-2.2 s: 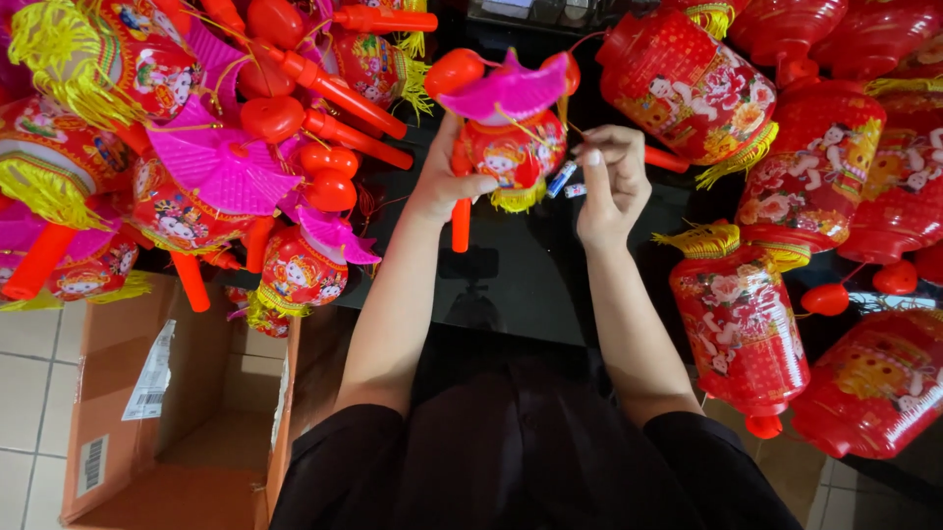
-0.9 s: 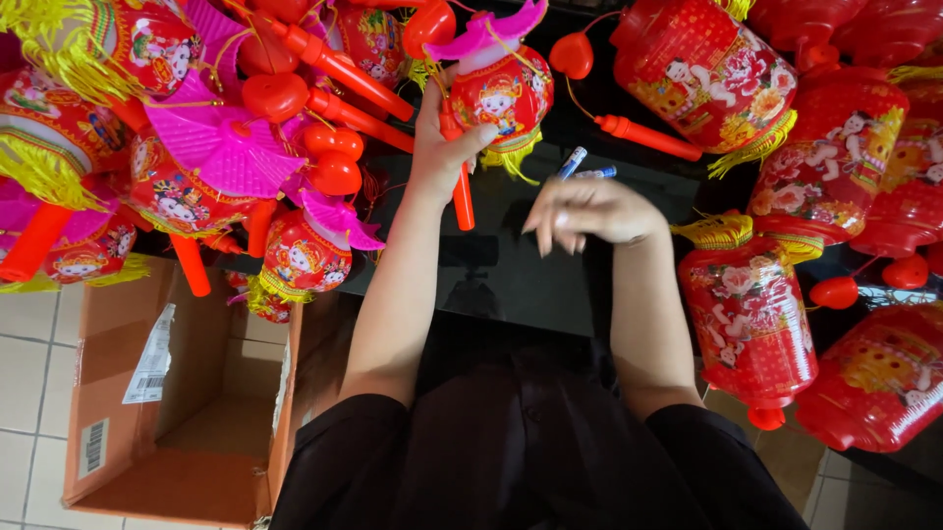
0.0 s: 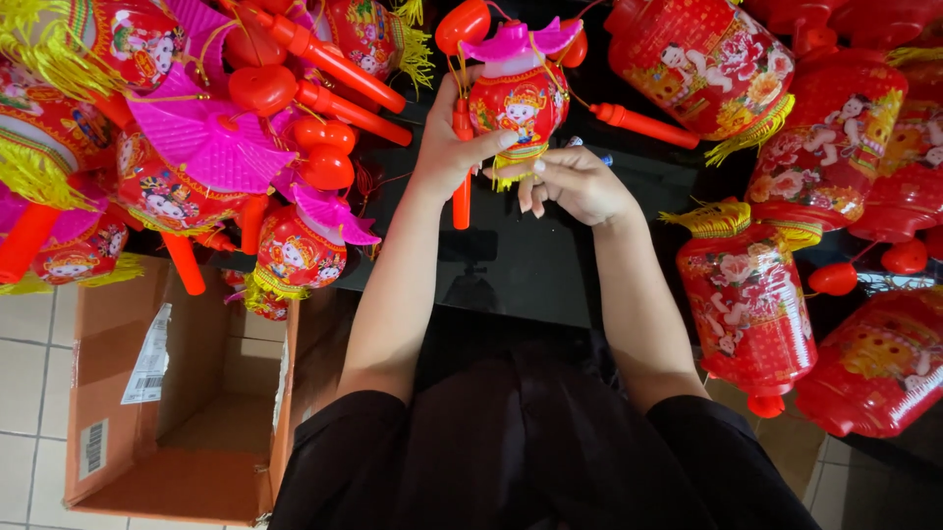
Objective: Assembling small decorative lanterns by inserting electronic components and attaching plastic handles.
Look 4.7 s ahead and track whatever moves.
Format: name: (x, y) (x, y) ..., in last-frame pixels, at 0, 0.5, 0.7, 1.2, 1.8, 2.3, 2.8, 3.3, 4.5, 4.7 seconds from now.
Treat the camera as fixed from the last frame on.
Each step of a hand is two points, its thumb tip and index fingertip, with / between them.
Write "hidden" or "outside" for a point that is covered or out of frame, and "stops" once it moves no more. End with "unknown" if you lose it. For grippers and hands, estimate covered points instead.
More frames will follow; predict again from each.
small red lantern with pink roof and yellow fringe: (519, 100) (501, 88) (496, 85) (508, 89) (499, 85) (529, 112) (494, 90) (548, 129) (505, 118) (518, 132)
left hand: (510, 134)/(489, 78) (487, 120)/(469, 69) (483, 118)/(463, 66) (498, 126)/(475, 71) (488, 119)/(463, 67) (520, 153)/(501, 76) (471, 129)/(462, 74) (501, 153)/(510, 77) (499, 171)/(507, 111) (507, 173)/(505, 81)
right hand: (532, 167)/(502, 167) (545, 187)/(507, 214) (551, 192)/(524, 212) (544, 179)/(513, 163) (531, 214)/(518, 227) (497, 185)/(505, 174) (524, 200)/(492, 151) (590, 173)/(538, 117) (580, 211)/(527, 193) (526, 209)/(488, 207)

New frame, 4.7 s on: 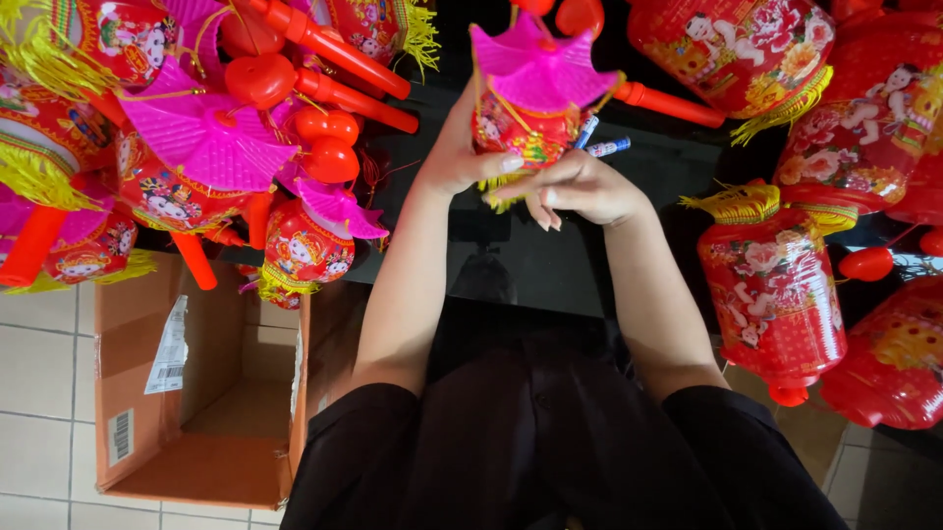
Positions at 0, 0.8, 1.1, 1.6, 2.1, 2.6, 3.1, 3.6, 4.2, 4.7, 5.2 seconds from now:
small red lantern with pink roof and yellow fringe: (530, 115) (498, 85) (531, 91) (517, 72) (503, 73) (550, 104) (568, 144) (565, 105) (561, 126) (480, 201) (554, 208)
red plastic tube handle: (478, 157) (469, 86) (465, 58) hidden hidden hidden hidden (496, 56) (447, 116) (524, 184) (627, 122)
left hand: (519, 159)/(516, 59) (523, 136)/(479, 48) (557, 148)/(495, 58) (546, 133)/(470, 50) (523, 132)/(461, 47) (530, 168)/(500, 49) (509, 192)/(546, 109) (548, 160)/(524, 75) (491, 139)/(483, 68) (551, 192)/(564, 105) (468, 229)/(461, 150)
right hand: (540, 198)/(499, 196) (572, 150)/(568, 137) (556, 135)/(574, 132) (586, 119)/(612, 126) (588, 122)/(581, 133) (614, 100)/(612, 113) (596, 124)/(604, 102) (621, 121)/(637, 57) (562, 123)/(621, 44) (600, 170)/(590, 111) (632, 165)/(628, 93)

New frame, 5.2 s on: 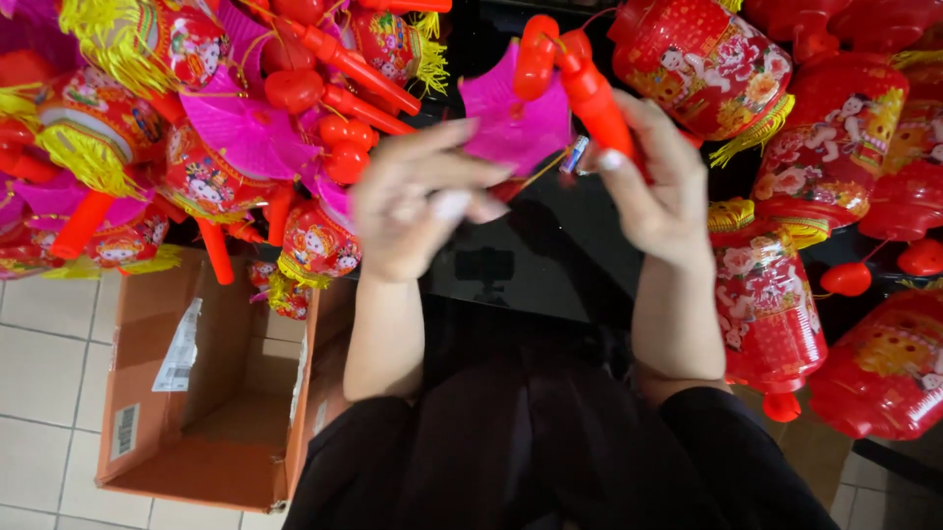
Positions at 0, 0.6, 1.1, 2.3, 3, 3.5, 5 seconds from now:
small red lantern with pink roof and yellow fringe: (517, 118) (518, 211) (479, 172) (430, 157) stops
red plastic tube handle: (601, 115) (636, 163) (604, 150) (588, 172) (571, 169) (576, 163) (566, 141)
left hand: (464, 195)/(460, 129) (499, 277)/(487, 143) (508, 194)/(460, 152) (610, 118)/(620, 101) (572, 120)/(590, 112) (554, 121)/(571, 103) (543, 110)/(556, 94)
right hand: (606, 150)/(602, 92) (648, 200)/(628, 144) (615, 148)/(590, 126) (605, 171)/(571, 173) (587, 168)/(556, 183) (578, 178)/(585, 167) (597, 166)/(583, 175)

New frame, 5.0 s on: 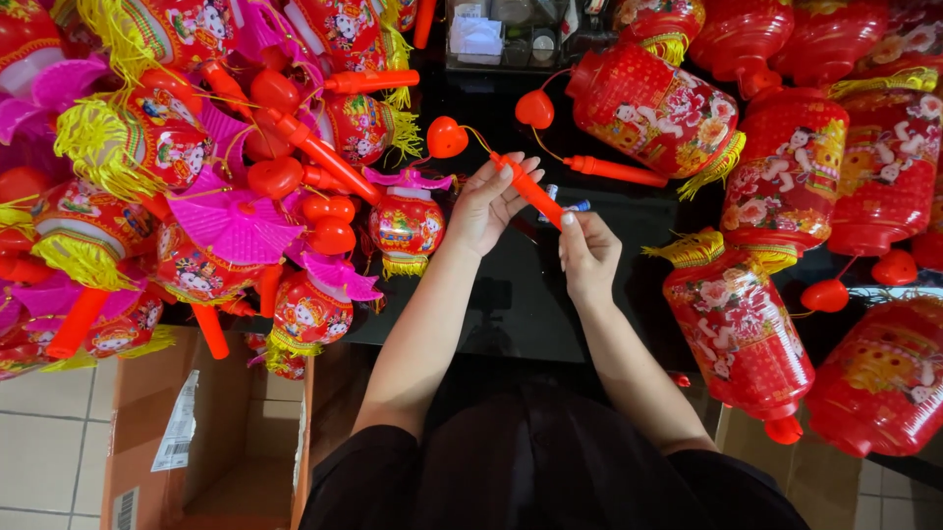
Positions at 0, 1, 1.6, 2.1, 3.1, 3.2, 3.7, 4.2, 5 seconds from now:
red plastic tube handle: (535, 194) (540, 207) (567, 175) (498, 176) (528, 199) stops
blue and white battery: (578, 206) (578, 206) (578, 206) (578, 206) (578, 206) (578, 206) (566, 214) (577, 190) (552, 183)
left hand: (510, 169)/(521, 152) (503, 169)/(516, 157) (509, 158)/(528, 161) (497, 150)/(511, 149) (517, 183)/(518, 188) stops
right hand: (567, 215)/(555, 224) (553, 229)/(554, 211) (569, 216)/(581, 187) (561, 206)/(564, 191) (552, 175)/(560, 162) (543, 187)/(542, 168) (559, 212)/(557, 209) (587, 187)/(597, 159) (562, 181)/(573, 167)

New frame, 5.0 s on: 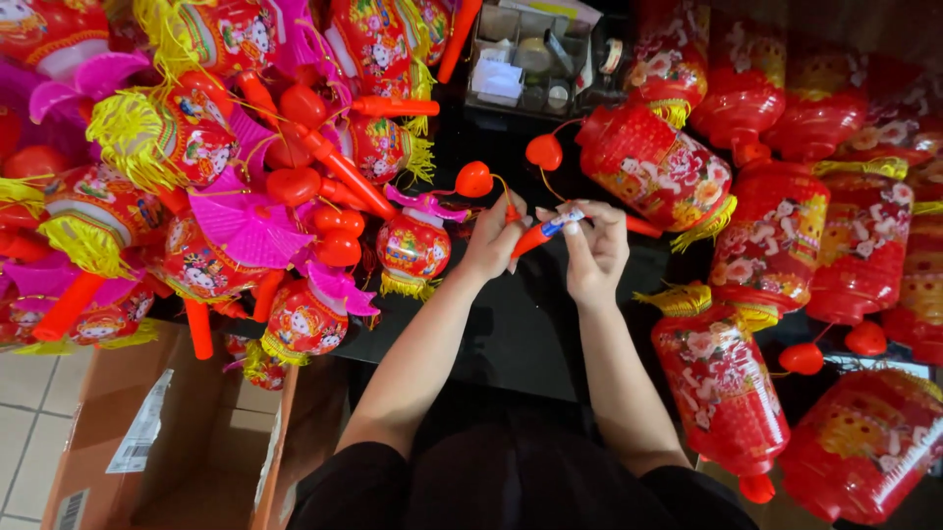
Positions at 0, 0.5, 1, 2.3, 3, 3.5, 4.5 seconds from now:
red plastic tube handle: (530, 240) (525, 229) (542, 229) (537, 219) (539, 220) (544, 232) (542, 228)
blue and white battery: (561, 222) (547, 214) (541, 193) hidden hidden hidden hidden
left hand: (527, 220)/(525, 225) (512, 200)/(518, 211) (498, 180)/(505, 181) (541, 210)/(535, 184) stops
right hand: (569, 222)/(581, 209) (521, 234)/(527, 220) (544, 222)/(538, 207) (545, 230)/(542, 212) (546, 233)/(544, 222) (552, 231)/(558, 213) (534, 236)/(540, 225)

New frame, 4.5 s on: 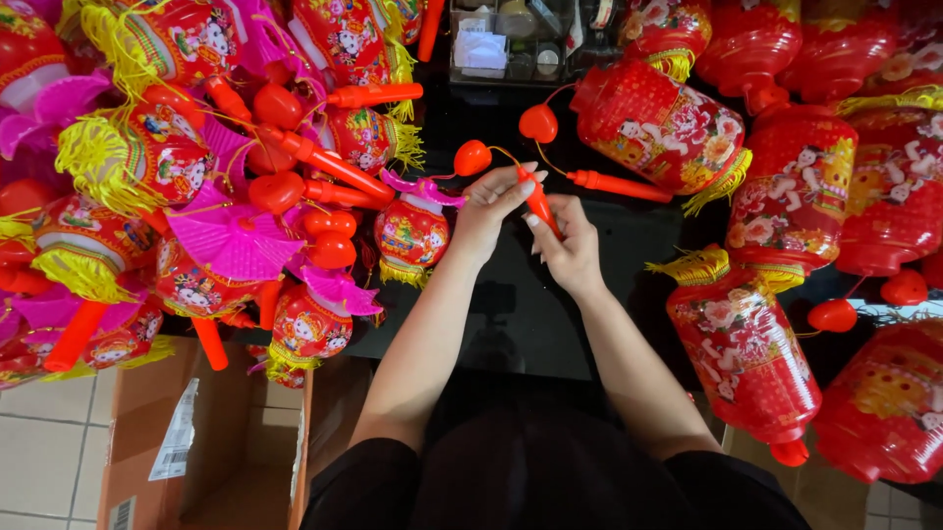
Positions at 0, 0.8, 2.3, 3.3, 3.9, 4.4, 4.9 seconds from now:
small red lantern with pink roof and yellow fringe: (413, 231) (413, 231) (413, 231) (413, 231) (549, 236) (513, 279) (508, 257)
red plastic tube handle: (541, 209) (539, 209) (545, 233) (545, 227) (606, 227) (598, 236) (565, 258)
left hand: (535, 186)/(534, 162) (543, 192)/(534, 169) (544, 189)/(551, 186) (544, 186)/(553, 181) (496, 307)/(427, 222) (514, 308)/(515, 253) (521, 275)/(503, 244)
right hand: (533, 218)/(539, 206) (524, 226)/(543, 201) (546, 210)/(523, 205) (545, 213)/(527, 206) (599, 257)/(601, 214) (614, 211)/(591, 201) (576, 237)/(550, 224)

